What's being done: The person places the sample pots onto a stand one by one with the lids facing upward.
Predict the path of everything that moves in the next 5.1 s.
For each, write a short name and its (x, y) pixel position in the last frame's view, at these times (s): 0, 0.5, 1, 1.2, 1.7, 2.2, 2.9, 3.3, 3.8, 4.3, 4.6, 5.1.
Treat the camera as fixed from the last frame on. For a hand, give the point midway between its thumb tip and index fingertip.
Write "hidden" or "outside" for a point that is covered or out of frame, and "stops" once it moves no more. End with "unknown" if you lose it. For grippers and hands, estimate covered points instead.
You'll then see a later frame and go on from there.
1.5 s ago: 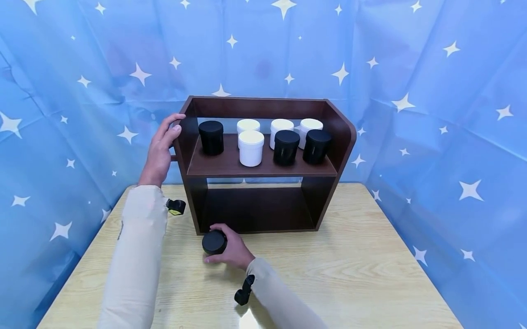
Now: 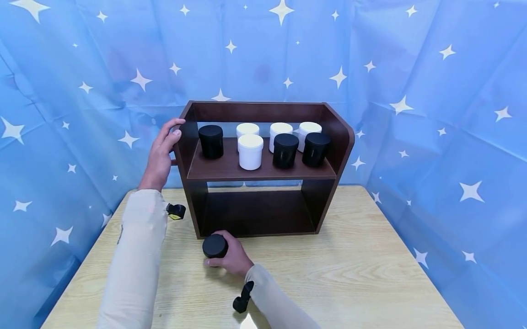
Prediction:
black sample pot with lid: (216, 251) (217, 246) (216, 238) (220, 231) (222, 216) (224, 198) (218, 166) (214, 164) (212, 157) (211, 155) stops
right hand: (213, 249) (215, 246) (215, 238) (218, 231) (221, 214) (223, 194) (218, 161) (216, 156) (215, 150) stops

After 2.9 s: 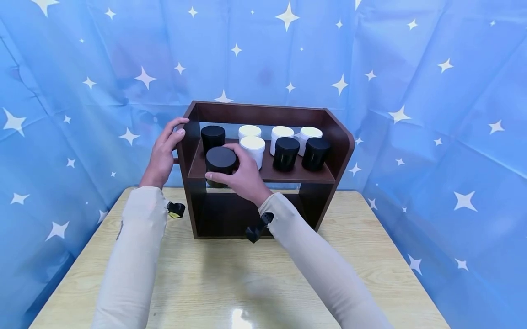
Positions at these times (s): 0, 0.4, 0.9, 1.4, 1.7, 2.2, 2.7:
black sample pot with lid: (221, 166) (217, 163) (215, 157) (214, 155) stops
right hand: (220, 161) (218, 156) (217, 150) (218, 146) (217, 146) (216, 147) (215, 140)

